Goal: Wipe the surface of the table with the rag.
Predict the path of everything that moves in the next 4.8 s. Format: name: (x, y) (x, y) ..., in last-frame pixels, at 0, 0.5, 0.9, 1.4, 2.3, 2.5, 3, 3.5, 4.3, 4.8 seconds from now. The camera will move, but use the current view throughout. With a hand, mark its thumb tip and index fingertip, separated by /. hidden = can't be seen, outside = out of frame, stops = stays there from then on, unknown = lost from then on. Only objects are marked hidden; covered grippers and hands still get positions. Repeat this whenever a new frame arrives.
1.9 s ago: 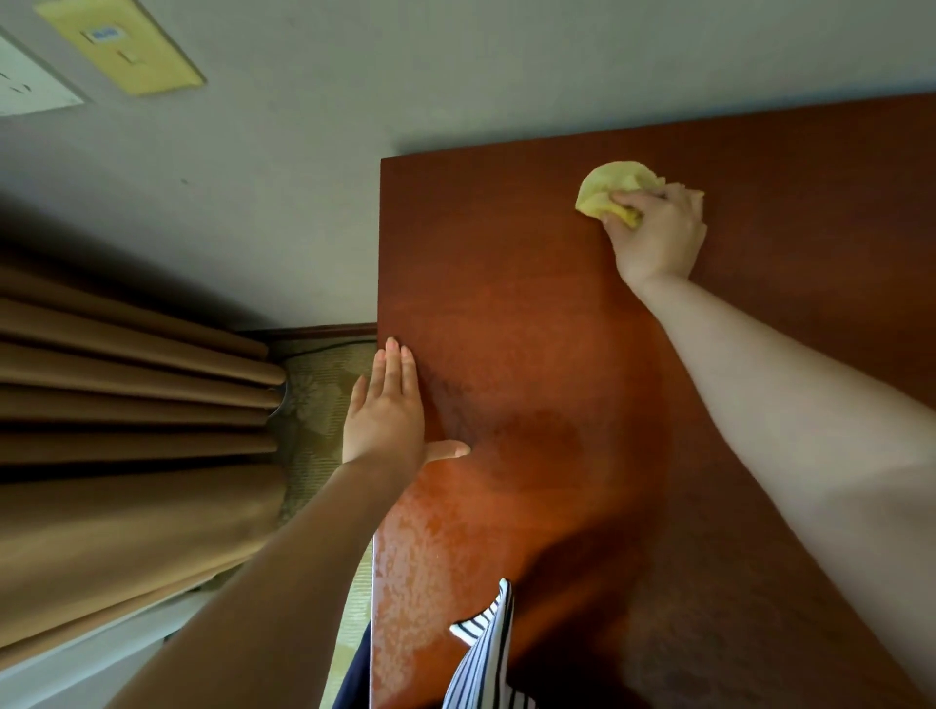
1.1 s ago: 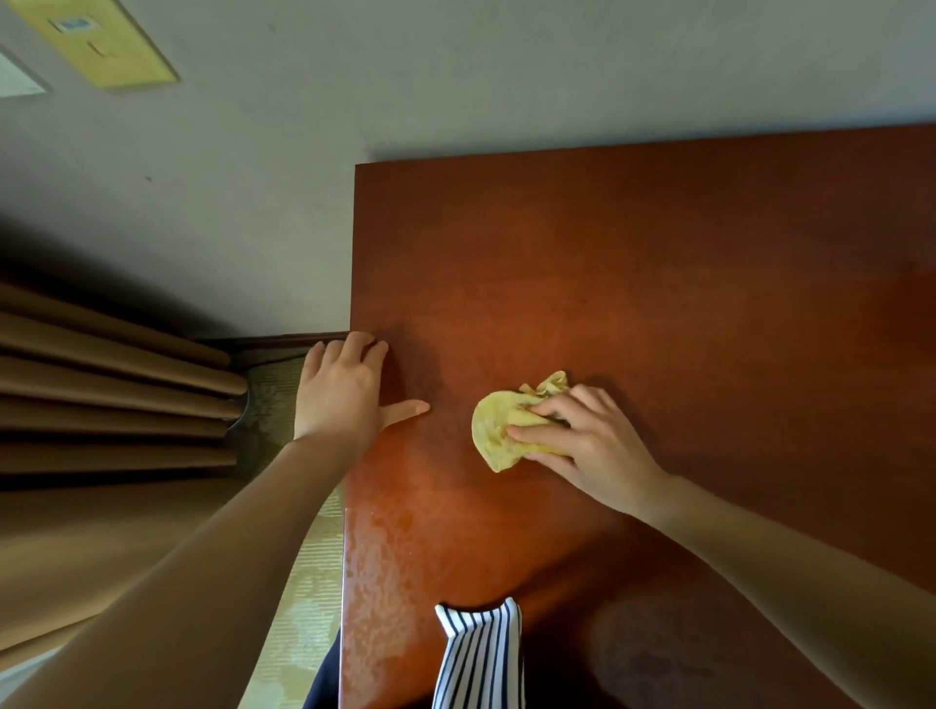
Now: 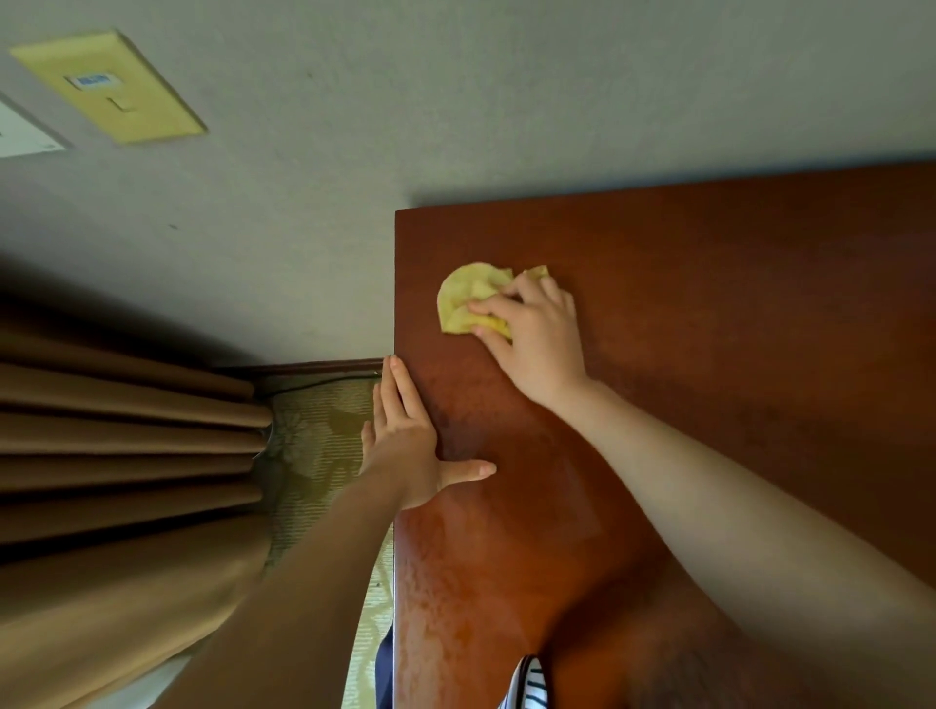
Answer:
yellow rag: (481, 298) (549, 384) (647, 235) (552, 194) (423, 296) (424, 362) (517, 408) (561, 235) (524, 404) (523, 244)
left hand: (499, 469)/(390, 354) (498, 471)/(391, 354) (499, 472)/(391, 355) (500, 470)/(391, 357) (501, 463)/(391, 352) (484, 486)/(392, 378) (481, 453)/(384, 367) (519, 446)/(388, 360) (520, 455)/(390, 360) (518, 463)/(391, 359)
right hand: (477, 326)/(472, 304) (565, 424)/(547, 390) (647, 259)/(644, 233) (545, 212)/(543, 194) (421, 323)/(400, 305) (430, 399)/(404, 378) (533, 448)/(507, 414) (564, 257)/(552, 232) (538, 444)/(514, 413) (533, 270)/(516, 246)

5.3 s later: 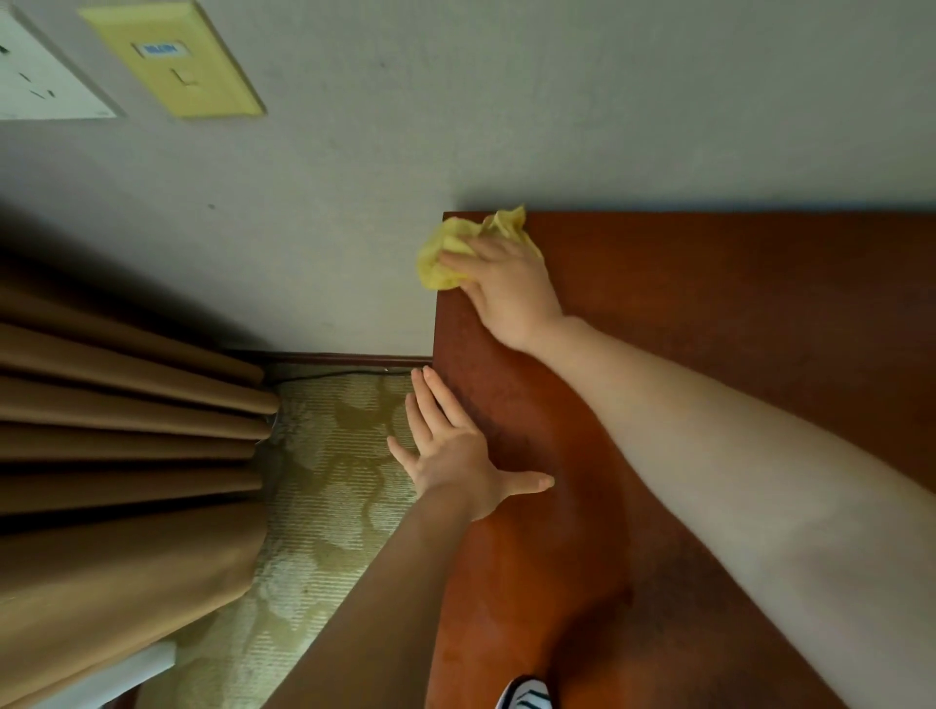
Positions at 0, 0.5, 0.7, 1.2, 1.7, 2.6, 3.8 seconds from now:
yellow rag: (465, 249) (477, 399) (526, 462) (690, 353) (582, 256) (689, 440) (593, 457)
left hand: (553, 477)/(419, 368) (491, 494)/(425, 413) (493, 512)/(434, 438) (526, 491)/(481, 425) (515, 486)/(483, 426) stops
right hand: (463, 274)/(440, 249) (486, 436)/(453, 408) (540, 505)/(507, 475) (694, 391)/(678, 350) (579, 282)/(562, 252) (698, 485)/(682, 437) (611, 502)/(586, 460)

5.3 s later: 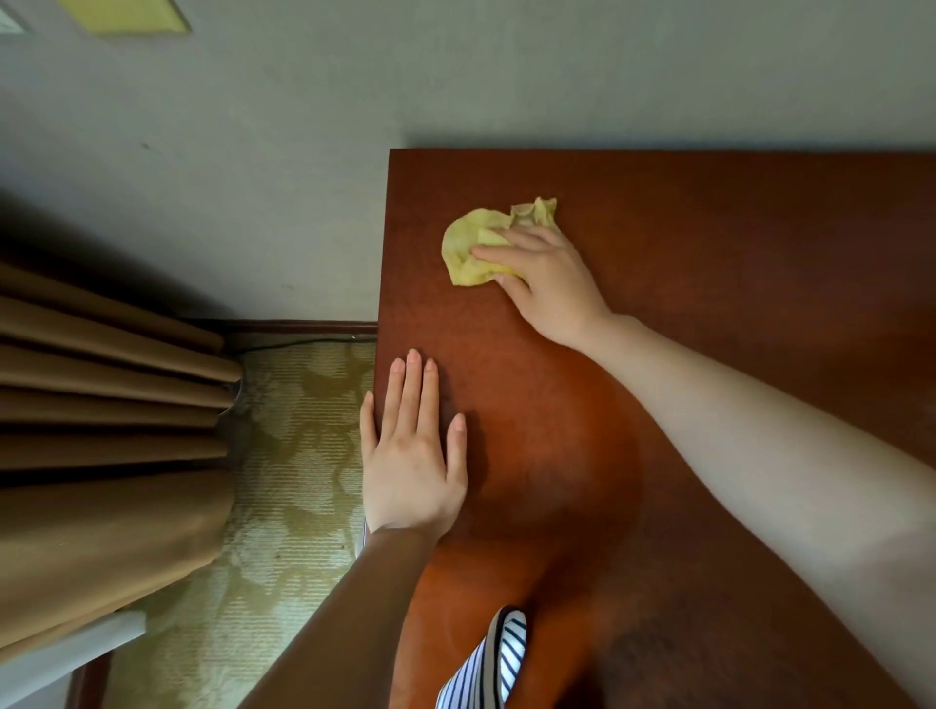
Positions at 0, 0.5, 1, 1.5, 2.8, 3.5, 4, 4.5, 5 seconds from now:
yellow rag: (487, 243) (541, 451) (669, 339) (673, 201) (402, 693) (654, 573) (449, 549) outside (697, 683)
left hand: (454, 410)/(425, 358) (450, 414)/(425, 358) (451, 411)/(424, 359) (451, 408)/(425, 358) (332, 679)/(350, 598) outside/(374, 624) outside/(351, 612) outside/(349, 620) outside/(436, 598)
right hand: (502, 272)/(479, 247) (567, 486)/(532, 462) (686, 380)/(663, 341) (672, 226)/(660, 194) outside/(381, 692) (644, 611)/(642, 559) (442, 585)/(426, 537) outside outside/(681, 677)

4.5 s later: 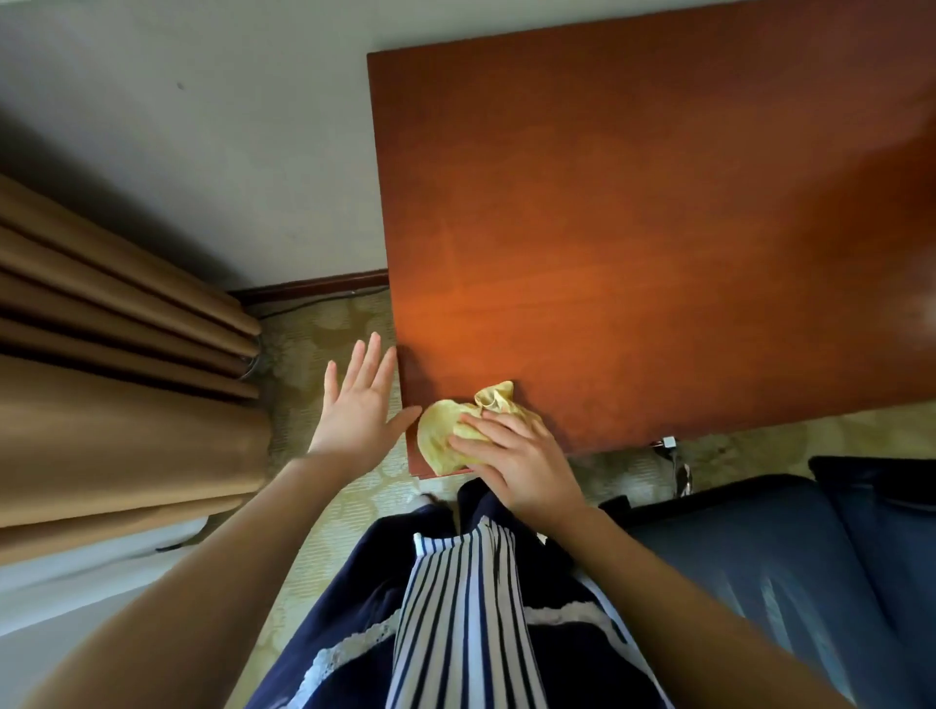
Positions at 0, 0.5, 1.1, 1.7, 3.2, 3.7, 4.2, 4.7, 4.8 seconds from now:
yellow rag: (464, 430) (634, 343) (589, 270) (579, 394) (516, 376) (618, 246) (645, 121) (621, 258) (613, 296)
left hand: (418, 400)/(390, 339) (485, 437)/(448, 322) (482, 437)/(450, 322) (493, 425)/(450, 323) (499, 268)/(505, 213) (554, 258)/(528, 178) (549, 235)/(528, 175) (566, 296)/(555, 221) (568, 300)/(557, 221)
right hand: (471, 464)/(455, 443) (629, 375)/(624, 345) (576, 292)/(571, 260) (578, 432)/(572, 405) (523, 407)/(508, 389) (641, 273)/(621, 252) (642, 139)/(635, 118) (630, 288)/(618, 266) (617, 335)/(609, 307)

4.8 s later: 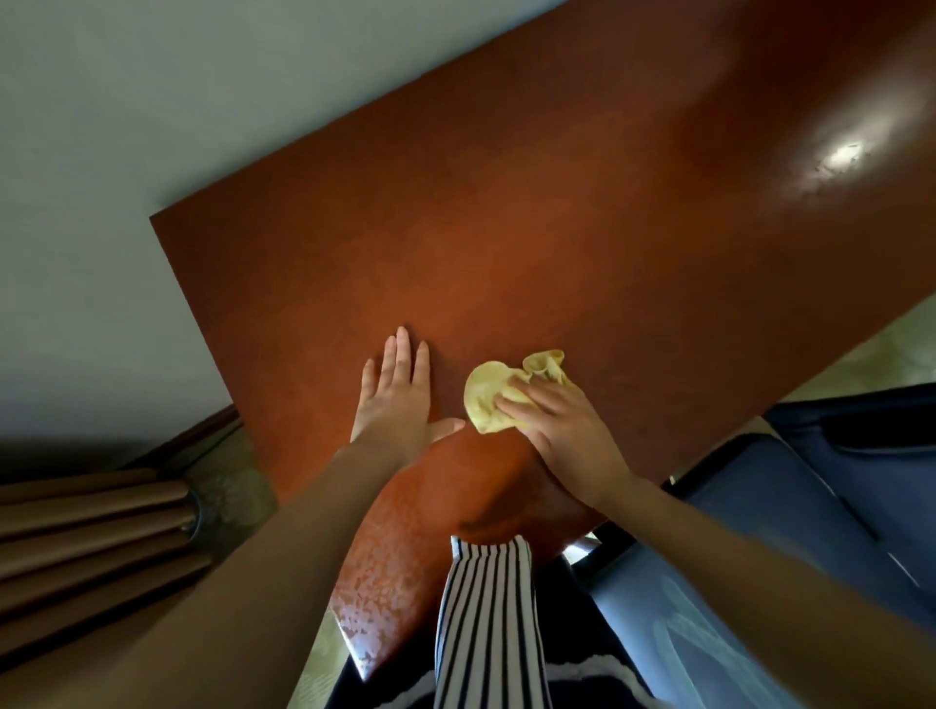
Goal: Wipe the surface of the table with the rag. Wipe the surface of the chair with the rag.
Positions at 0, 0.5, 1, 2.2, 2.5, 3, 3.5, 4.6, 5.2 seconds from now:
yellow rag: (505, 392) (596, 420) (530, 208) (613, 449) (518, 520) outside outside outside hidden
left hand: (462, 413)/(418, 335) (471, 409)/(426, 325) (460, 387)/(425, 318) (461, 512)/(448, 428) (402, 560)/(402, 484) (416, 633)/(378, 549) outside unknown
right hand: (523, 430)/(505, 406) (629, 452)/(594, 431) (551, 231)/(528, 211) (603, 480)/(602, 447) (512, 556)/(511, 507) outside/(412, 682) unknown

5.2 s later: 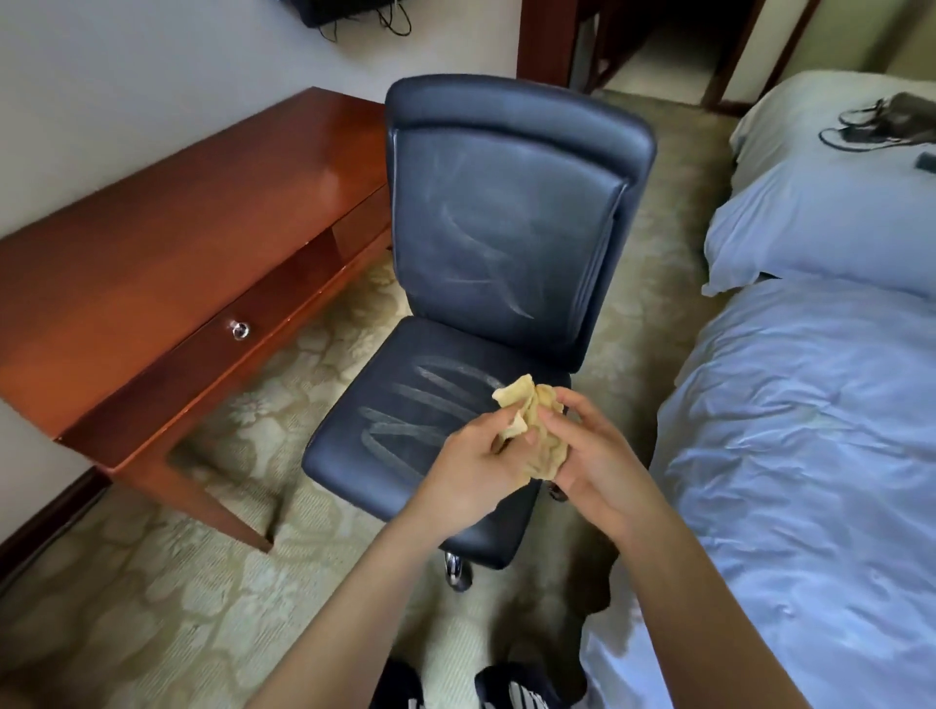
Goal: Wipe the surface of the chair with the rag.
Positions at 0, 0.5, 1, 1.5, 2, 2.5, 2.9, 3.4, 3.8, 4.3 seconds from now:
yellow rag: (532, 424) (599, 456) (540, 479) (452, 546) (498, 458) (540, 426) (500, 468) (463, 493) (419, 473) (488, 542)
left hand: (532, 425)/(551, 419) (597, 410)/(614, 419) (521, 455)/(521, 462) (443, 504)/(453, 475) (429, 476)/(415, 439) (429, 516)/(387, 460) stops
right hand: (535, 411)/(525, 391) (602, 443)/(580, 439) (552, 450)/(521, 439) (459, 522)/(430, 547) (500, 448)/(506, 444) (540, 434)/(549, 423) (504, 481)/(507, 482) (455, 528)/(458, 493) (421, 494)/(413, 468) (497, 563)/(478, 543)

